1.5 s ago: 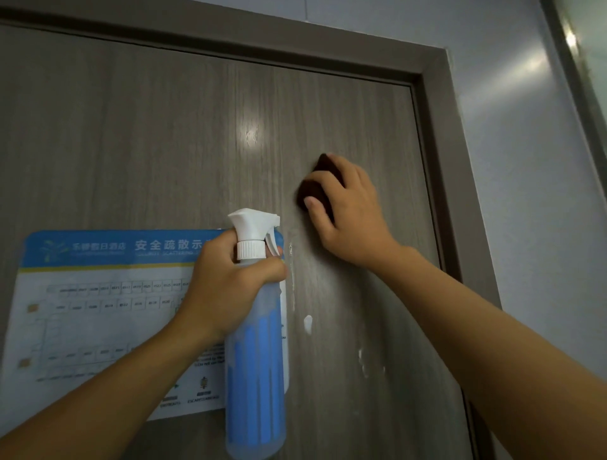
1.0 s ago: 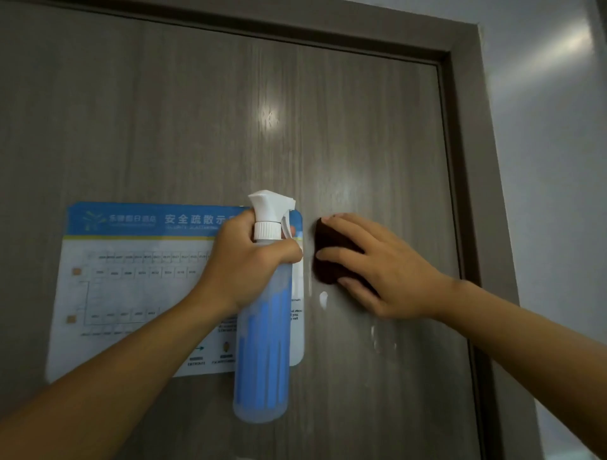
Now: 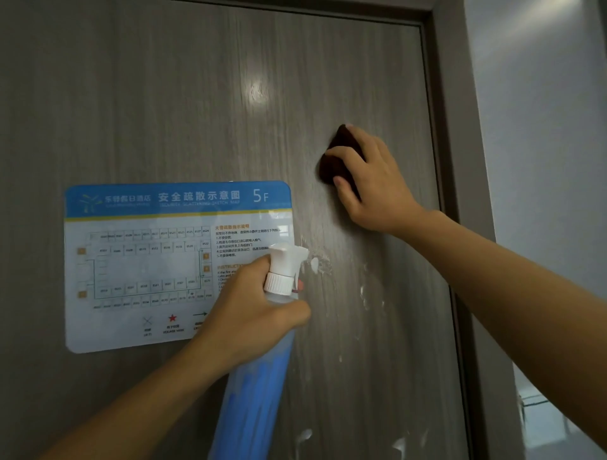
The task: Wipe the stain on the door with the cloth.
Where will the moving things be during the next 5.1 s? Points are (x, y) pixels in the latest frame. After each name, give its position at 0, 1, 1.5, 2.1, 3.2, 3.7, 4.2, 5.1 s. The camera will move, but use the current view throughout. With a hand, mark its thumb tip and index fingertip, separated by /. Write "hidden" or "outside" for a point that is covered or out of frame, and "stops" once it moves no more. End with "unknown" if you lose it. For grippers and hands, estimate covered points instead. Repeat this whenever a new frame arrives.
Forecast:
spray bottle with blue liquid: (262, 360) (236, 288) (236, 289) (239, 292) (255, 299) (322, 388) (347, 389) (281, 344)
dark brown cloth: (340, 157) (322, 193) (319, 271) (320, 227) (397, 208) (411, 239) (417, 248) (403, 243)
left hand: (304, 311)/(300, 289) (273, 238)/(266, 224) (270, 240)/(266, 224) (270, 244)/(267, 226) (282, 245)/(272, 232) (353, 333)/(347, 312) (377, 342)/(368, 315) (313, 287)/(300, 277)
right hand: (337, 180)/(333, 154) (321, 214)/(318, 182) (318, 294)/(307, 270) (315, 247)/(313, 224) (386, 217)/(390, 196) (400, 254)/(402, 229) (404, 260)/(407, 236) (391, 252)/(399, 226)

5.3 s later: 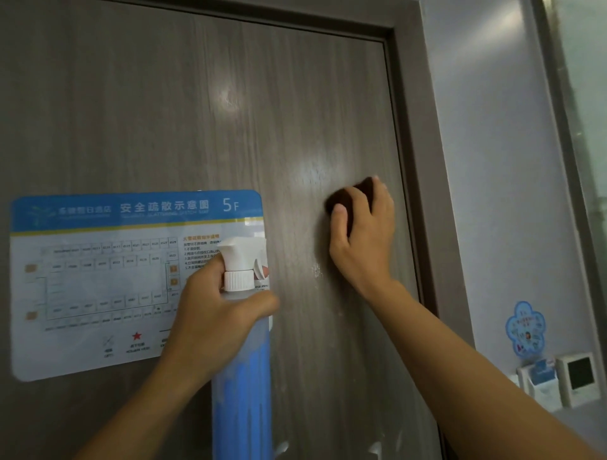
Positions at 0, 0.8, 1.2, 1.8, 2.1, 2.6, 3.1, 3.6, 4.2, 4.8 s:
spray bottle with blue liquid: (242, 357) (232, 367) (230, 375) (236, 386) (282, 388) (276, 435) outside outside outside outside
dark brown cloth: (350, 206) (314, 228) (348, 241) (387, 285) (329, 321) (397, 302) (396, 302) (395, 305) (401, 346) (359, 347)
left hand: (272, 300)/(263, 286) (260, 309)/(254, 290) (261, 312)/(255, 295) (267, 326)/(257, 305) (309, 323)/(297, 305) (305, 381)/(305, 347) (361, 436)/(350, 383) outside/(380, 437) (360, 459)/(347, 433) (326, 445)/(312, 413)
right hand: (338, 208)/(345, 194) (303, 243)/(309, 218) (336, 252)/(342, 229) (374, 293)/(382, 268) (315, 338)/(321, 305) (382, 311)/(391, 283) (384, 314)/(391, 286) (384, 320)/(390, 289) (389, 356)/(398, 326) (342, 353)/(356, 326)

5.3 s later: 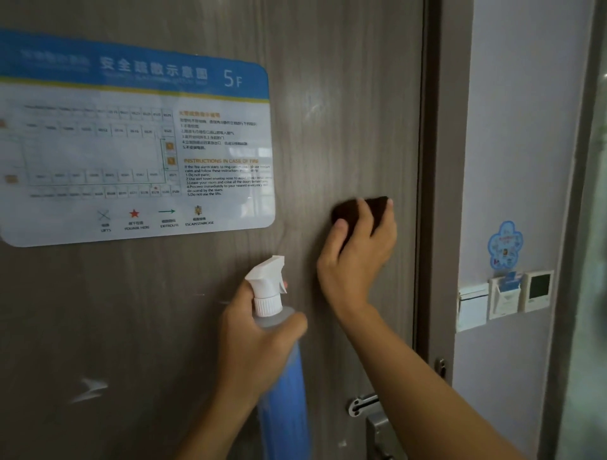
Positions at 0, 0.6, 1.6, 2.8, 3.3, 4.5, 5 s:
spray bottle with blue liquid: (278, 365) (277, 352) (327, 430) (345, 395) (338, 403) (381, 381) (388, 410)
dark brown cloth: (359, 220) (345, 185) (353, 180) (294, 239) (299, 191) (376, 177) (410, 273)
left hand: (301, 318)/(289, 292) (300, 313)/(284, 285) (338, 365)/(322, 340) (347, 325)/(328, 306) (344, 329)/(328, 305) (385, 325)/(370, 299) (388, 361)/(377, 327)
right hand: (342, 222)/(359, 201) (335, 202)/(346, 165) (348, 202)/(347, 167) (289, 264)/(280, 240) (295, 214)/(291, 190) (369, 192)/(371, 166) (398, 291)/(410, 258)

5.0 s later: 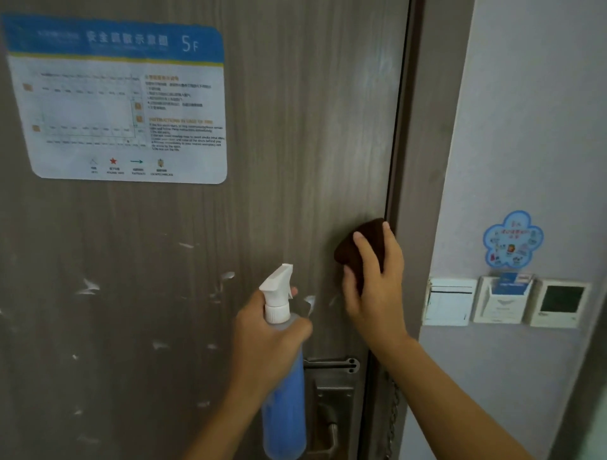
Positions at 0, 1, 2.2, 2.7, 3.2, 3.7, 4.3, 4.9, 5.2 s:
spray bottle with blue liquid: (282, 362) (313, 384) (274, 375) (274, 381) (245, 372) (244, 382) (249, 374) (255, 365) (246, 368)
dark brown cloth: (361, 249) (391, 337) (349, 222) (337, 306) (344, 263) (336, 293) (322, 299) (311, 316) (350, 272)
left hand: (302, 323)/(297, 290) (336, 349)/(333, 316) (296, 340)/(291, 311) (297, 347)/(291, 322) (270, 334)/(262, 311) (268, 343)/(260, 318) (271, 337)/(263, 312) (276, 329)/(267, 306) (266, 333)/(258, 309)
right hand: (349, 265)/(362, 233) (376, 344)/(400, 313) (337, 235)/(348, 207) (321, 311)/(335, 287) (325, 269)/(342, 243) (324, 303)/(334, 275) (312, 314)/(316, 285) (302, 335)/(308, 303) (333, 275)/(354, 249)

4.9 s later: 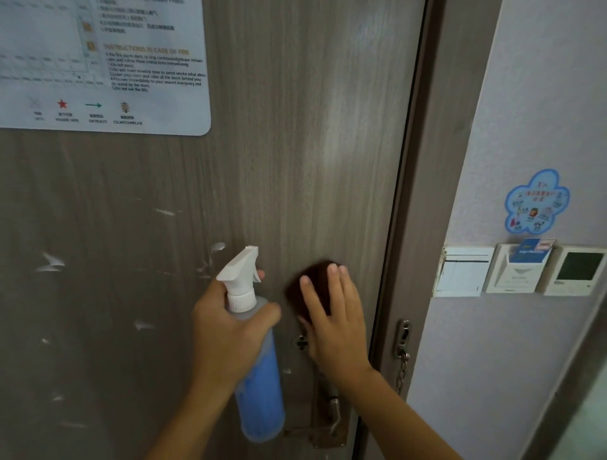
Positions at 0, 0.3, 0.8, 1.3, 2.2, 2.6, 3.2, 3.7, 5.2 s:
spray bottle with blue liquid: (253, 346) (243, 350) (229, 361) (227, 362) (234, 350) (234, 356) (235, 362) (241, 346) (287, 399)
dark brown cloth: (312, 290) (357, 241) (347, 300) (340, 261) (314, 226) (331, 242) (312, 277) (300, 221) (342, 164)
left hand: (275, 305)/(265, 280) (265, 310)/(255, 284) (252, 317)/(239, 290) (249, 320)/(239, 291) (253, 309)/(245, 286) (255, 310)/(245, 288) (255, 317)/(244, 291) (262, 302)/(251, 273) (320, 358)/(313, 344)
right hand: (302, 310)/(309, 276) (338, 245)/(362, 214) (328, 308)/(351, 276) (320, 266)/(342, 237) (295, 240)/(309, 207) (316, 255)/(328, 221) (306, 299)/(302, 260) (289, 239)/(302, 198) (332, 183)/(345, 142)

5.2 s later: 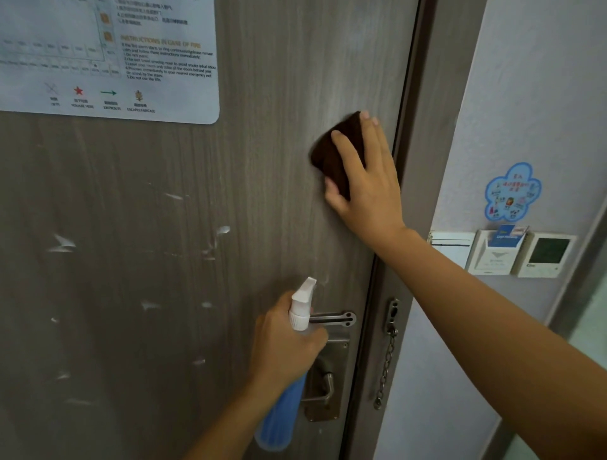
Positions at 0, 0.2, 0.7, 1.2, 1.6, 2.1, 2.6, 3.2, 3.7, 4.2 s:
spray bottle with blue liquid: (288, 366) (294, 376) (284, 378) (235, 392) (235, 380) (227, 377) (241, 360) stops
dark brown cloth: (340, 154) (338, 153) (348, 178) (340, 292) (303, 290) (345, 271) (328, 260) (299, 266) (288, 269) (333, 219)
left hand: (318, 331)/(312, 318) (323, 343)/(320, 324) (307, 344)/(298, 316) (260, 352)/(250, 331) (258, 343)/(249, 325) (253, 339)/(241, 318) (262, 324)/(253, 304) (260, 319)/(248, 301) (262, 315)/(251, 292) (262, 318)/(251, 299)
right hand: (330, 172)/(343, 134) (329, 171)/(341, 135) (338, 192)/(354, 158) (321, 307)/(341, 271) (285, 302)/(305, 270) (329, 282)/(349, 251) (312, 270)/(332, 238) (291, 276)/(300, 246) (279, 283)/(287, 250) (310, 224)/(336, 196)

